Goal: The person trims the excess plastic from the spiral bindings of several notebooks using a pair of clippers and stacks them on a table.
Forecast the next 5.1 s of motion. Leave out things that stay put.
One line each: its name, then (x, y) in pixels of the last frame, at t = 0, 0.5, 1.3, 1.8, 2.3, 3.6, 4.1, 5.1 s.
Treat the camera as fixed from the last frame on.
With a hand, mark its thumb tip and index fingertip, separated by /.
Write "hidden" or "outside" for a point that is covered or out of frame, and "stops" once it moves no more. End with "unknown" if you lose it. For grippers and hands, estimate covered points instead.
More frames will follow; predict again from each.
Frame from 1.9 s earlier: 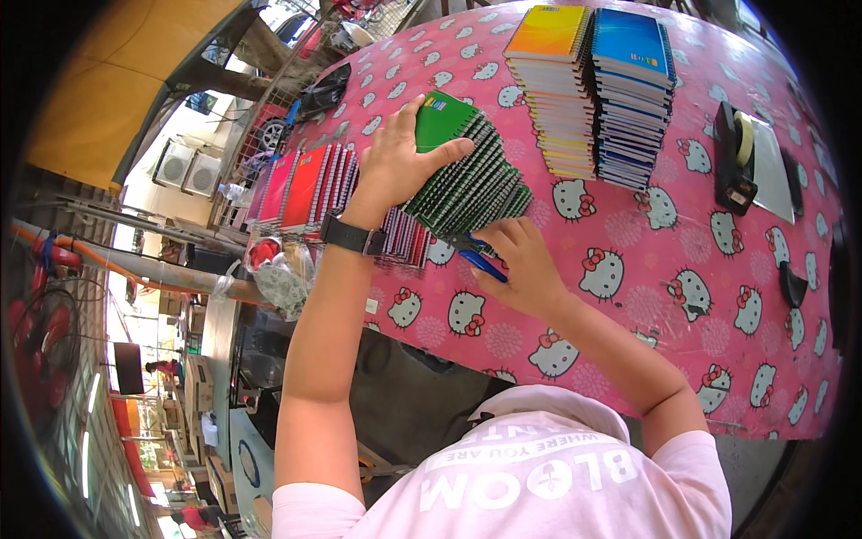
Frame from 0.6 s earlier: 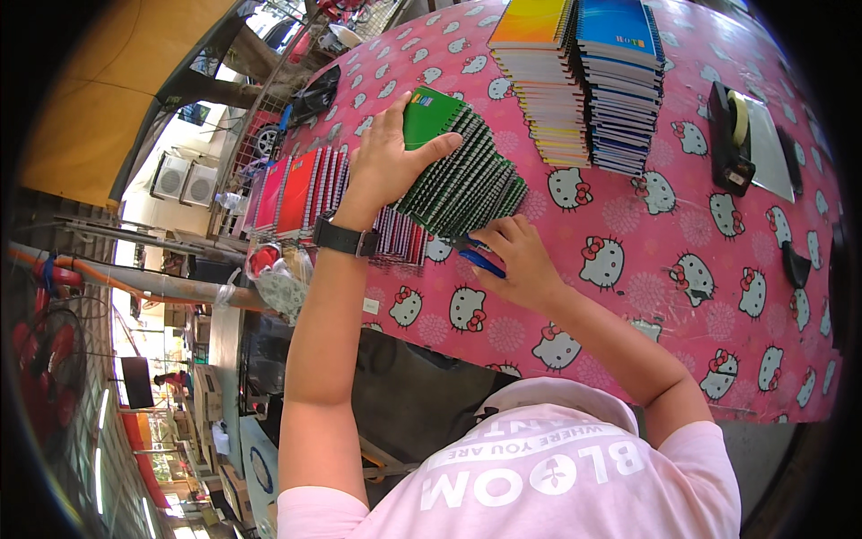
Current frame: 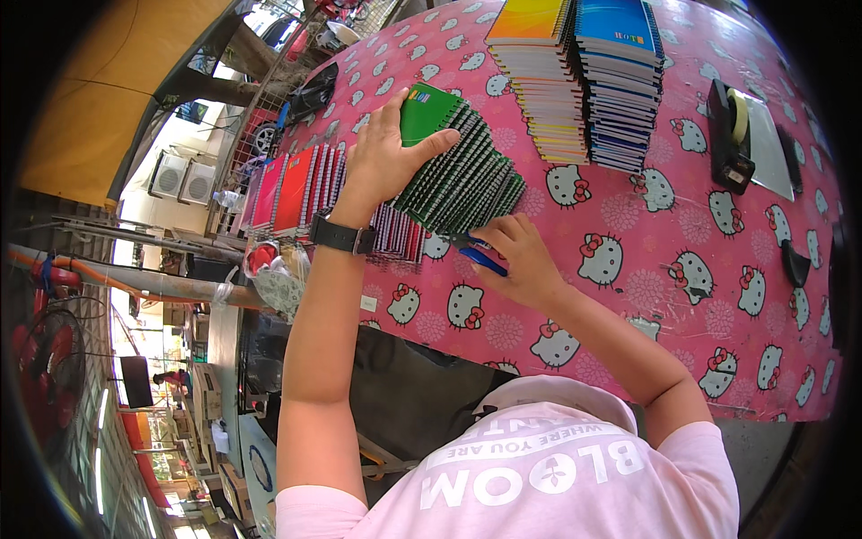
blue-handled clippers: (477, 252) (471, 247) (469, 248) (472, 254) (486, 252) (495, 254) (490, 250) (505, 252)
left hand: (455, 139)/(399, 91) (456, 140)/(400, 91) (451, 158)/(400, 88) stops
right hand: (481, 269)/(477, 236) (477, 262)/(471, 233) (477, 265)/(471, 246) (478, 264)/(476, 237) (489, 266)/(487, 234) (496, 267)/(495, 239) (493, 265)/(488, 251) (508, 266)/(502, 235)

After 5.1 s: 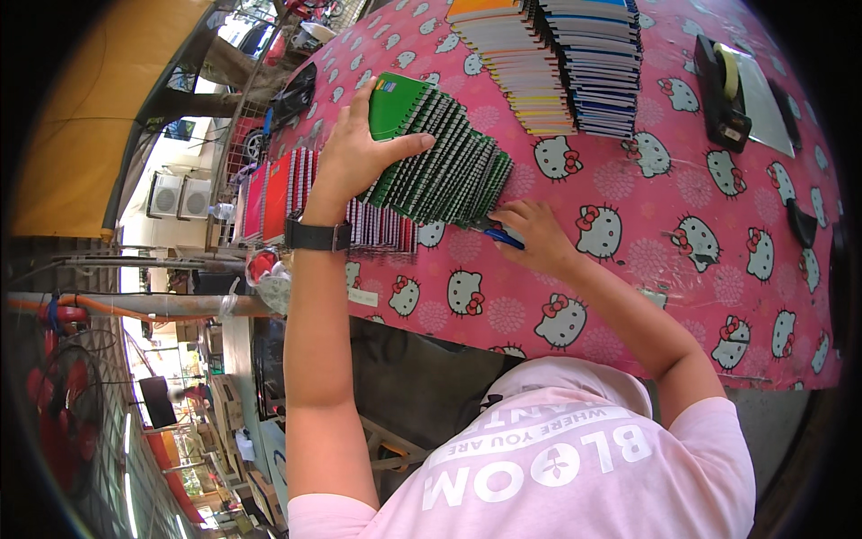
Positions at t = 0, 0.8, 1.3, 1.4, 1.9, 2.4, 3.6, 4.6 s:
blue-handled clippers: (498, 233) (497, 235) (499, 233) (501, 236) (502, 227) (505, 231) (503, 236) (516, 248)
right hand: (503, 248)/(493, 216) (499, 248)/(492, 221) (501, 246)/(496, 221) (504, 247)/(498, 220) (504, 248)/(496, 227) (506, 239)/(498, 219) (508, 251)/(502, 221) (504, 242)/(502, 243)

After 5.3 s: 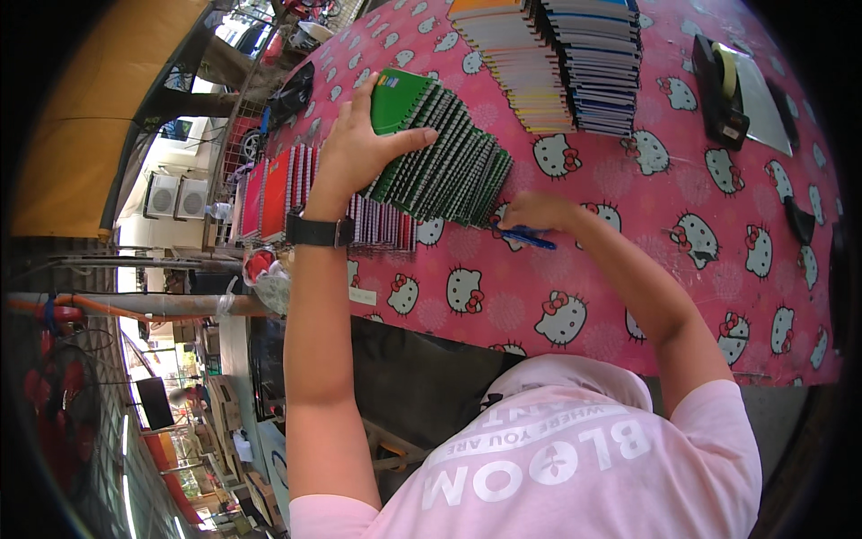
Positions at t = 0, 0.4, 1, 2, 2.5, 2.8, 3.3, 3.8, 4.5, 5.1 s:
blue-handled clippers: (521, 236) (504, 233) (524, 220) (519, 222) (516, 224) (572, 220) stops
stack of green spiral notebooks: (432, 148) (432, 148) (432, 148) (432, 148) (432, 148) (432, 148) (455, 141) (472, 68) (473, 57) (452, 52)
right hand: (501, 229)/(503, 233) (510, 247)/(503, 219) (502, 222)/(504, 219) (505, 237)/(502, 225) (520, 237)/(519, 211) (527, 207)/(533, 189) (500, 194)/(509, 174) (515, 143)/(521, 131) (665, 113)/(649, 106) (650, 132)/(662, 118)

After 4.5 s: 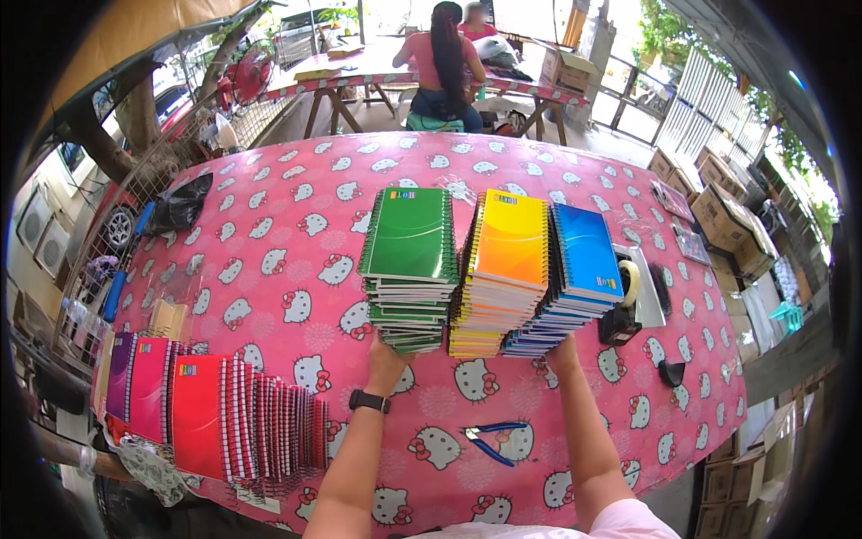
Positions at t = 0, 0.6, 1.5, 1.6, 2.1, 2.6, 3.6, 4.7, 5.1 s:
blue-handled clippers: (490, 437) (490, 437) (346, 379) (322, 379) (325, 405) (408, 409) stops
stack of red spiral notebooks: (236, 422) (236, 422) (236, 422) (236, 422) (236, 422) (236, 422) (249, 449) (264, 446) (271, 442)
left hand: (417, 354)/(400, 326) (403, 384)/(387, 359) (304, 453)/(305, 438) (303, 455)/(302, 440) (322, 456)/(306, 440) (310, 466)/(282, 444) (316, 471)/(300, 457) (312, 451)/(315, 435) (307, 446)/(316, 429)
right hand: (560, 320)/(544, 313) (549, 342)/(557, 325) (362, 378)/(353, 361) (347, 377)/(337, 359) (339, 400)/(327, 386) (388, 395)/(383, 362) (358, 439)/(335, 414) (366, 434)/(363, 417) (362, 441)/(356, 424)

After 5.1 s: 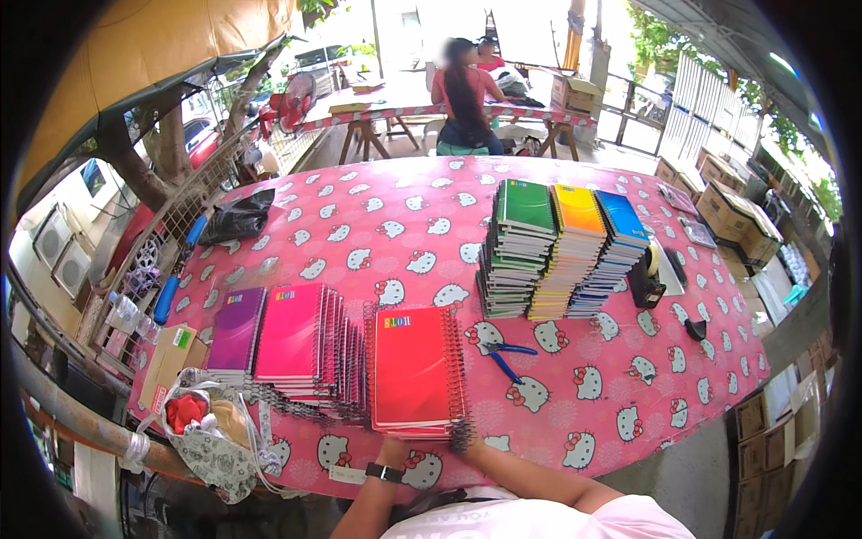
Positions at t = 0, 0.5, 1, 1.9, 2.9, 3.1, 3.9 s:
stack of red spiral notebooks: (416, 373) (406, 371) (401, 381) (426, 367) (439, 376) (443, 383) (437, 386)
left hand: (404, 417)/(410, 403) (416, 440)/(410, 430) (390, 437)/(390, 426) (362, 415)/(369, 383) (349, 410)/(362, 370) (356, 403)/(359, 359) (358, 388)/(368, 364)
right hand: (454, 408)/(444, 399) (462, 389)/(442, 371) (443, 385)/(435, 376) (472, 324)/(455, 332) (474, 301)/(454, 313) (461, 302)/(444, 299) (453, 299)/(441, 305)

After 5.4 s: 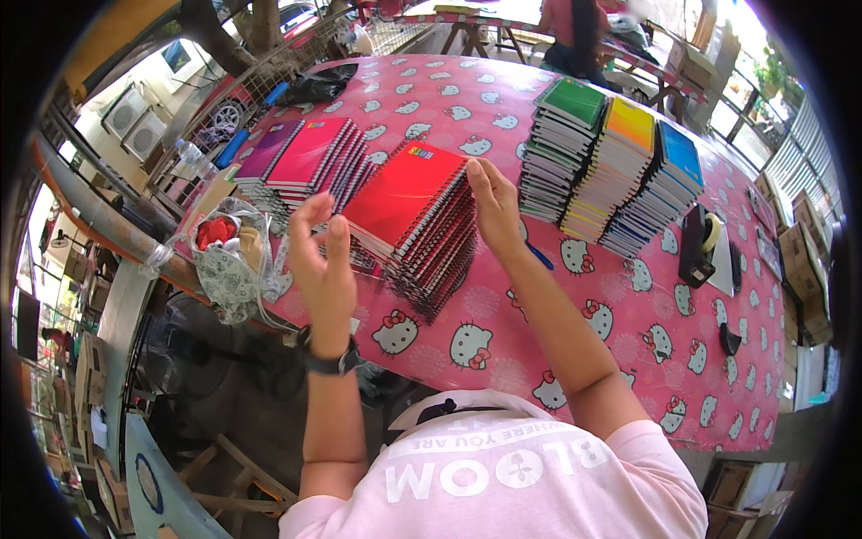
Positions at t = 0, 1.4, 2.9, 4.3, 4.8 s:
blue-handled clippers: (537, 255) (528, 261) (447, 279) (454, 287) (456, 288)
left hand: (344, 211)/(348, 202) (421, 283)/(396, 282) (403, 278)/(392, 274) (404, 282)/(396, 283) (406, 281)/(407, 285)
right hand: (471, 166)/(462, 168) (518, 271)/(524, 252) (470, 295)/(463, 249) (471, 304)/(470, 265) (474, 306)/(470, 266)

